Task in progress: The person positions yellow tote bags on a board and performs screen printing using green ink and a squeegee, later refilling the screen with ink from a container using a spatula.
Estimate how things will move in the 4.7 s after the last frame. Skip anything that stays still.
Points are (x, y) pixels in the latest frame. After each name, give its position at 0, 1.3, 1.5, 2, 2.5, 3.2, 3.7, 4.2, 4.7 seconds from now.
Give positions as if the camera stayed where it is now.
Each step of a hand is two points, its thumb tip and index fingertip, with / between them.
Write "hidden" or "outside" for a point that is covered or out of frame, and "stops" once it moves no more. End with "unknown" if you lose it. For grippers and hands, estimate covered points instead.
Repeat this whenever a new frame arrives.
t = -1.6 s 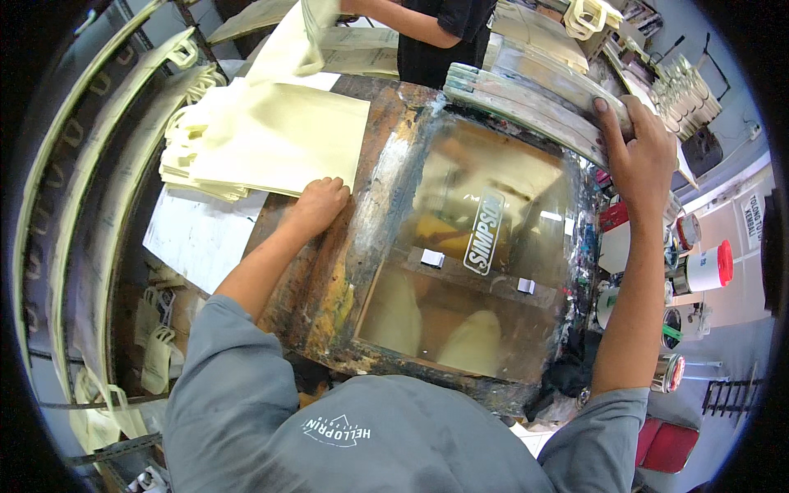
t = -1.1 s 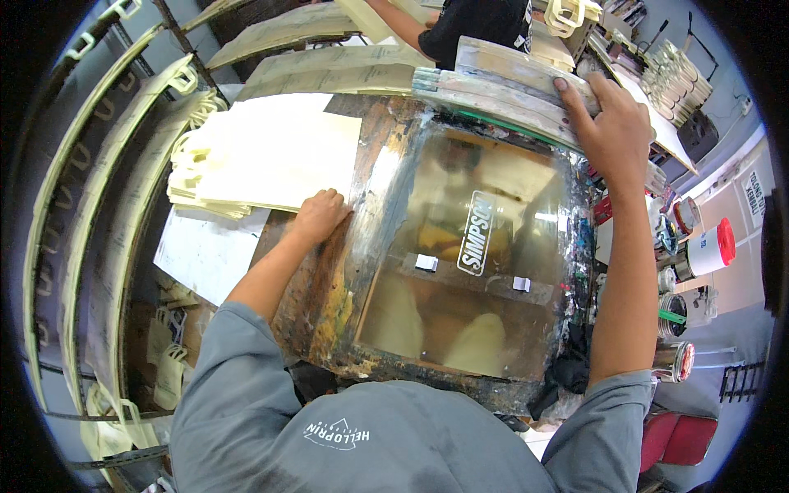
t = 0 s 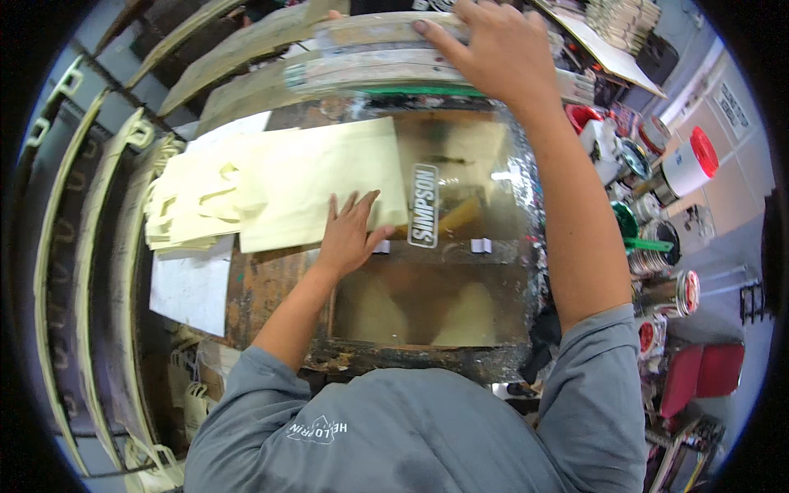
screen printing frame: (407, 71) (406, 146) (429, 167) (427, 172) (433, 170) (428, 170) (427, 175) (428, 173) (421, 173)
wooden squeegee: (388, 31) (412, 143) (425, 183) (434, 192) (433, 229) (429, 169) (426, 109) stops
yellow tote bag: (323, 185) (344, 181) stops
left hand: (389, 231)/(373, 198) (378, 198)/(348, 161) (389, 257)/(347, 214) (394, 262)/(348, 215) (390, 266)/(348, 221) (393, 267)/(348, 221) (394, 275)/(345, 225) (393, 275)/(345, 224) (393, 269)/(347, 221)
right hand: (421, 22)/(473, 39) (462, 166)/(475, 124) (469, 202)/(468, 164) (479, 215)/(481, 177) (482, 243)/(478, 216) (477, 182)/(470, 154) (464, 120)/(456, 93) (461, 117)/(455, 90) (469, 108)/(456, 83)

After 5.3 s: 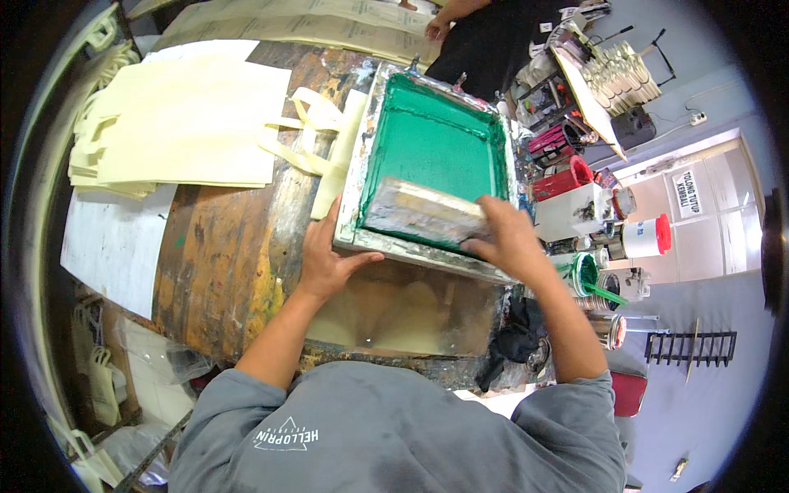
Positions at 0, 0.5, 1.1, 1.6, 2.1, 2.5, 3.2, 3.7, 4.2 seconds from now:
screen printing frame: (434, 166) (432, 172) (436, 172) (440, 171) (438, 173) (437, 174) (429, 186) (431, 184) (434, 182)
wooden squeegee: (428, 213) (428, 145) (441, 97) (440, 196) (427, 219) (432, 176) (435, 106) (438, 95) (445, 146)
left hand: (380, 260)/(339, 195) (373, 264)/(334, 200) (375, 268)/(333, 201) (371, 256)/(332, 196) (368, 257)/(333, 198) (368, 259)/(332, 200) (365, 278)/(318, 211) (362, 278)/(317, 209) (368, 272)/(325, 205)
right hand: (469, 245)/(481, 207) (463, 184)/(473, 153) (467, 124)/(478, 99) (476, 230)/(491, 197) (468, 249)/(478, 229) (470, 202)/(478, 180) (466, 124)/(474, 102) (477, 114)/(477, 92) (485, 169)/(492, 143)

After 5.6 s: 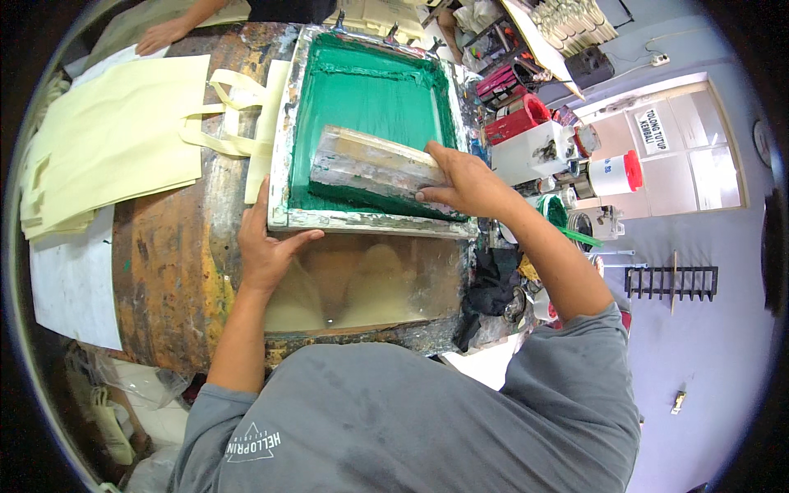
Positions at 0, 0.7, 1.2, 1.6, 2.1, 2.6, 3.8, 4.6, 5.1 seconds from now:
screen printing frame: (374, 129) (374, 133) (379, 125) (385, 123) (383, 117) (389, 127) (410, 147) stops
wooden squeegee: (376, 168) (384, 125) (365, 182) (360, 134) (365, 55) (358, 166) (367, 210) stops
ink-stained yellow block: (528, 269) (528, 269) (528, 269) (528, 269) (528, 269) (528, 269) (531, 249) (454, 252) (453, 257)
left hand: (318, 235)/(268, 177) (320, 235)/(267, 176) (318, 241)/(267, 181) (315, 242)/(262, 184) (316, 250)/(262, 187) (309, 236)/(258, 181) (279, 213)/(238, 175) (287, 212)/(243, 172) (291, 226)/(246, 177)
right hand: (421, 196)/(431, 160) (433, 163)/(439, 127) (418, 198)/(423, 161) (406, 153)/(411, 129) (399, 72)/(402, 45) (417, 189)/(419, 157) (519, 253)/(542, 258) (439, 259)/(467, 254) (512, 226)/(551, 221)

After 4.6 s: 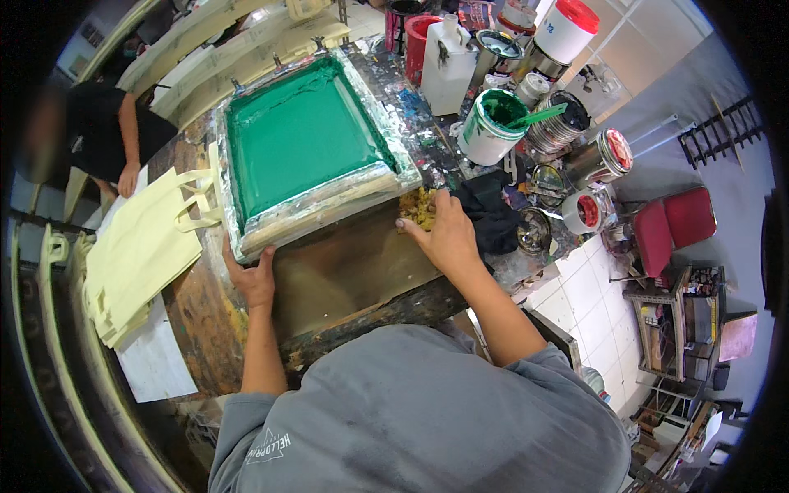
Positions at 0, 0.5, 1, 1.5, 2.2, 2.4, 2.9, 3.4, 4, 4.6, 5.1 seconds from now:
white tub of green ink: (493, 127) (495, 125) (500, 118) (362, 258) (290, 247) (280, 234) (273, 196) (263, 188) (250, 196) (240, 193) (244, 177)
green spatula: (536, 117) (536, 117) (555, 119) (444, 277) (275, 337) (266, 288) (304, 276) (287, 239) (231, 342) (215, 276) (251, 202)
left hand: (269, 244)/(227, 232) (277, 253)/(231, 234) (308, 320)/(280, 295) (372, 262)/(315, 196) (300, 281)/(269, 181) (287, 280)/(259, 172) (283, 232)/(227, 137) (284, 220)/(210, 135) (278, 206)/(187, 164) (259, 195)/(190, 149) (261, 199)/(201, 140)
right hand: (408, 220)/(439, 201) (478, 148)/(526, 119) (477, 144)/(524, 114) (369, 307)/(401, 185) (376, 305)/(327, 304) (383, 279)/(339, 266) (403, 296)/(359, 258) (366, 254)/(311, 228) (365, 291)/(290, 276) (351, 281)/(296, 251) (339, 225)/(309, 198)

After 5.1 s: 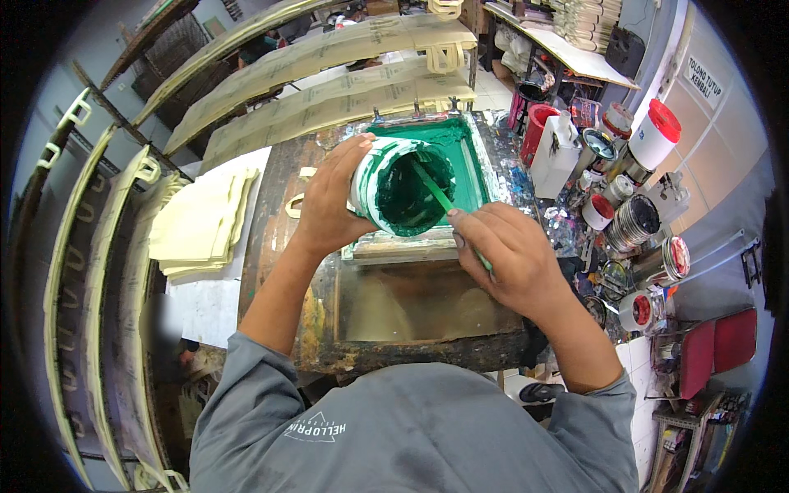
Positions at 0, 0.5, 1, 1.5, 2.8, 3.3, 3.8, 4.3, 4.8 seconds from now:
white tub of green ink: (401, 187) (400, 194) (397, 201) (376, 195) (310, 210) (320, 205) (324, 210) (309, 223) (324, 212)
green spatula: (439, 197) (444, 227) (444, 228) (428, 234) (409, 148) (439, 140) (477, 154) (348, 230) (361, 254)
left hand: (395, 212)/(376, 146) (389, 208)/(372, 161) (379, 207)/(372, 164) (372, 199)/(352, 175) (330, 238)/(276, 200) (342, 231)/(284, 191) (331, 240)/(288, 191) (318, 227)/(273, 215) (342, 211)/(278, 205)
right hand: (460, 247)/(452, 218) (468, 239)/(460, 227) (461, 260)/(458, 241) (458, 235)/(445, 233) (427, 156)/(421, 147) (453, 146)/(450, 139) (531, 161)/(516, 151) (397, 283)/(367, 248) (386, 288)/(381, 265)

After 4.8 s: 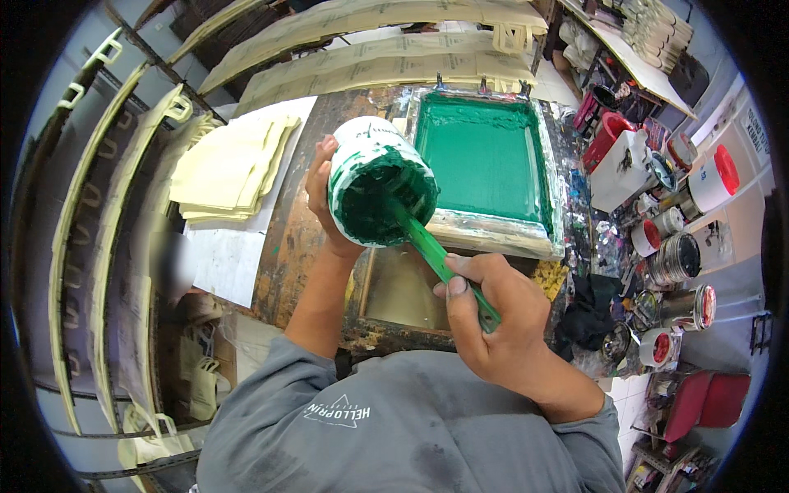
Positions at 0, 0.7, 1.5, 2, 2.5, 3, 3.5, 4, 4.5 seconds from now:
white tub of green ink: (380, 182) (363, 163) (417, 195) (369, 259) (377, 252) (421, 262) (391, 249) (351, 238) (331, 208)
green spatula: (428, 246) (417, 207) (477, 234) (431, 226) (448, 238) (483, 266) (470, 266) (444, 249) (432, 229)
left hand: (397, 183)/(327, 166) (410, 183)/(336, 141) (396, 259)/(403, 152) (287, 284)/(405, 218) (316, 282)/(403, 216) (385, 296)/(431, 213) (381, 278)/(388, 230) (349, 243)/(350, 218) (336, 227)/(304, 198)
right hand: (449, 290)/(451, 265) (437, 261)/(441, 225) (539, 253)/(516, 222) (512, 268)/(466, 229) (510, 291)/(484, 251) (514, 273)/(498, 262) (477, 266)/(471, 261) (457, 248)/(454, 244) (493, 241)/(480, 235)

